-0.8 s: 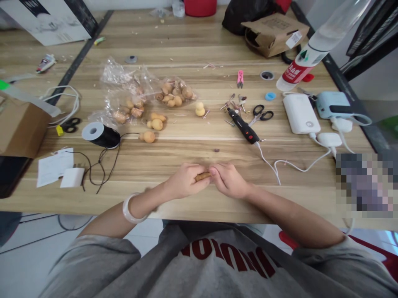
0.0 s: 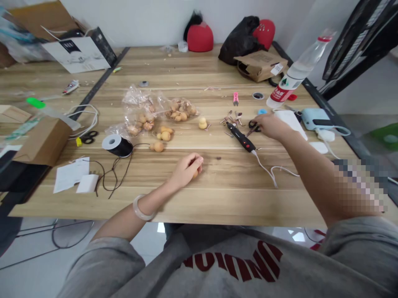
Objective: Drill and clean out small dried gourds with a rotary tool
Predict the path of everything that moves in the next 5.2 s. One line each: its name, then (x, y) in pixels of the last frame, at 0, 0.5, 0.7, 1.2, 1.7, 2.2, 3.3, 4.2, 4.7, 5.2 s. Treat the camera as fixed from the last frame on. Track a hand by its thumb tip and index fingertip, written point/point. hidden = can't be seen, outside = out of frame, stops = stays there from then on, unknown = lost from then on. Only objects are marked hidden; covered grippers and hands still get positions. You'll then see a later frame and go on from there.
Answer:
small long-necked brown gourd: (197, 172) (196, 171) (192, 162) (198, 170) (199, 170) (198, 169) (190, 160) (194, 165) (199, 172) (201, 175)
black-handled scissors: (253, 127) (233, 150) (221, 164) (219, 174) (220, 177) (225, 166) (220, 165) (231, 157) (228, 168) (228, 169)
left hand: (203, 158)/(201, 167) (203, 157)/(201, 165) (201, 161)/(198, 170) (205, 170)/(202, 176) (205, 171)/(197, 177) (207, 168)/(201, 176) (201, 158)/(199, 163) (207, 164)/(203, 170) (211, 173)/(207, 177) (213, 175)/(208, 178)

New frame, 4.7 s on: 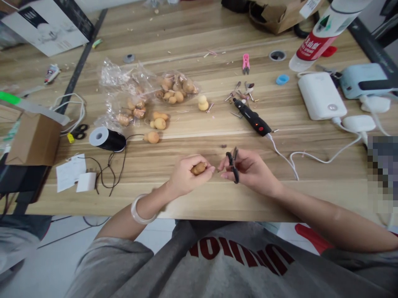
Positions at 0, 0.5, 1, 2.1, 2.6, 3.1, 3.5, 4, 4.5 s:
small long-necked brown gourd: (199, 168) (201, 171) (200, 176) (200, 177) (199, 177) (201, 167) (202, 167) (204, 166) (210, 169)
black-handled scissors: (234, 164) (234, 165) (243, 148) (210, 127) (222, 161) (234, 151) (240, 146) (240, 147) (232, 150)
small dark stem piece: (224, 146) (224, 146) (224, 146) (197, 132) (185, 122) stops
left hand: (213, 168)/(208, 172) (216, 171)/(210, 175) (212, 155)/(208, 170) (208, 162)/(209, 167) (208, 164)/(207, 161) (204, 158)/(200, 155) (205, 158)/(200, 156) (206, 153)/(204, 156) (220, 176)/(218, 167)
right hand: (219, 181)/(229, 169) (218, 179)/(231, 168) (225, 158)/(236, 154) (194, 141)/(206, 133) (210, 178)/(220, 163) (216, 171)/(229, 154) (221, 162)/(232, 150) (220, 168)/(234, 153) (214, 163)/(232, 155)

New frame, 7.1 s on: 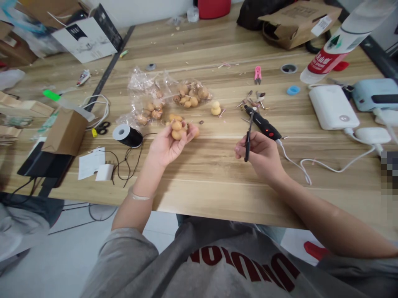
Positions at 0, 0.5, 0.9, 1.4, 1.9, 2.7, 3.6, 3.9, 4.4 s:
black-handled scissors: (248, 141) (249, 140) (242, 144) (290, 126) (288, 127) (288, 123) (285, 122) (285, 122) (288, 126)
small tan gourd: (178, 131) (181, 131) (158, 123) (159, 127) (159, 131) stops
small yellowish gourd: (174, 124) (174, 124) (174, 124) (174, 124) (174, 124) (170, 118) (167, 119) (168, 126) (168, 125)
clear plastic bag: (188, 92) (188, 92) (188, 92) (188, 92) (188, 92) (188, 92) (188, 92) (188, 92) (172, 88)
bunch of small dried gourds: (192, 94) (192, 94) (192, 94) (192, 94) (192, 94) (192, 94) (192, 94) (192, 94) (187, 85)
left hand: (178, 118)/(192, 127) (177, 115)/(189, 128) (160, 113)/(163, 116) (167, 128)/(163, 123) (148, 119)/(135, 105) (173, 124)/(169, 114) (176, 126)/(164, 114) (172, 131)/(169, 123) (173, 126)/(170, 120)
right hand: (233, 148)/(246, 146) (234, 147)/(245, 146) (239, 149)/(241, 146) (291, 127)/(294, 132) (294, 131)/(291, 134) (286, 120)/(283, 115) (283, 122)/(279, 117) (282, 124)/(278, 118) (168, 102)/(158, 109)

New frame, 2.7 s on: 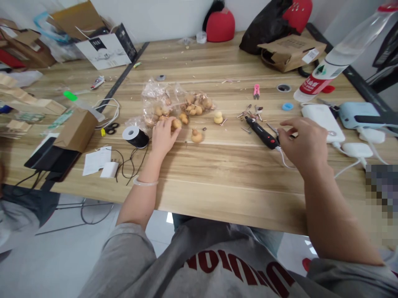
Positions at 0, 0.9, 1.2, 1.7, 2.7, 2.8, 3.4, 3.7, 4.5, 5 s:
small yellowish gourd: (177, 123) (175, 123) (174, 130) (174, 129) (171, 131) (172, 131) (175, 131) stops
clear plastic bag: (193, 102) (193, 102) (193, 102) (180, 97) (199, 37) (204, 31) (248, 152) (241, 163) (237, 162) (235, 153)
bunch of small dried gourds: (197, 104) (197, 104) (197, 104) (194, 96) (184, 69) (177, 73) (220, 154) (224, 159) (223, 156) (222, 146)
left hand: (179, 129)/(176, 119) (183, 130)/(173, 119) (177, 135)/(175, 128) (178, 131)/(176, 125) (177, 124)/(172, 116) (182, 129)/(180, 116) (223, 165)/(217, 153) (225, 157)/(221, 153) (214, 156)/(213, 138) (213, 134)/(218, 141)
right hand: (281, 131)/(278, 127) (278, 133)/(275, 129) (277, 135)/(274, 129) (178, 108)/(168, 114) (201, 7)/outside (213, 2)/outside (247, 173)/(232, 155) (238, 175)/(228, 163) (229, 178)/(233, 145) (223, 172)/(231, 131)

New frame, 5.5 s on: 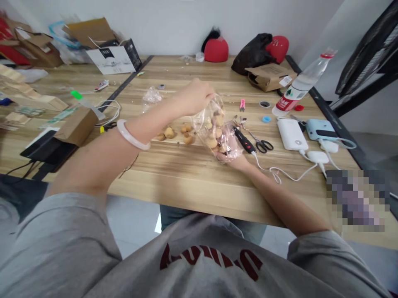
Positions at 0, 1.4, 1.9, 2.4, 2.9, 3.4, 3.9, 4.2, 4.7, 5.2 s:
clear plastic bag: (216, 128) (138, 195) (163, 173) (162, 165) stops
plump two-lobed tan gourd: hidden hidden hidden hidden (210, 161) (206, 159) (209, 164) (209, 166) (208, 166) (200, 157)
left hand: (213, 96)/(210, 106) (142, 149)/(143, 155) (147, 153)/(144, 148) (192, 177)/(193, 173) (213, 163)/(213, 156) (203, 152)/(203, 157) (210, 171)/(209, 163) (208, 170)/(209, 164) (207, 170)/(209, 165) (203, 162)/(196, 154)
right hand: (213, 153)/(215, 133) (228, 147)/(232, 135) (224, 151)/(218, 148) unknown

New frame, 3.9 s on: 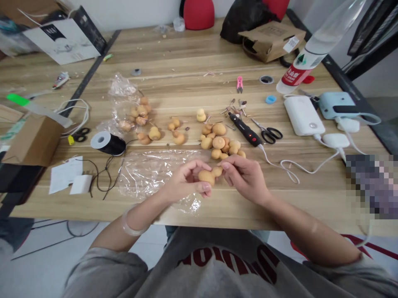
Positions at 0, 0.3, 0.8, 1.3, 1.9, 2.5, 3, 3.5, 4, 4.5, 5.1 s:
black-handled scissors: (267, 132) (267, 132) (267, 132) (267, 133) (275, 122) (222, 186) (226, 185) (224, 187) (225, 190) (225, 191) (221, 188)
plump two-lobed tan gourd: (210, 175) (210, 179) (208, 181) (196, 167) (183, 169) (188, 176) (190, 175) stops
left hand: (212, 187)/(209, 172) (209, 189)/(209, 175) (208, 189)/(209, 176) (201, 175)/(191, 163) (197, 168)/(193, 163) (202, 176)/(193, 169) (202, 176)/(194, 172) (204, 178)/(195, 171) (205, 180)/(197, 174) (204, 178)/(198, 173) (203, 176)/(197, 170)
right hand: (222, 165)/(221, 174) (225, 165)/(226, 182) (223, 169)/(226, 185) (270, 128)/(273, 133) (263, 138)/(270, 113) (211, 191)/(206, 168) (213, 194)/(212, 186) (213, 190)/(207, 175) (216, 190)/(211, 180) (214, 189)/(218, 190) (216, 185)/(214, 181)

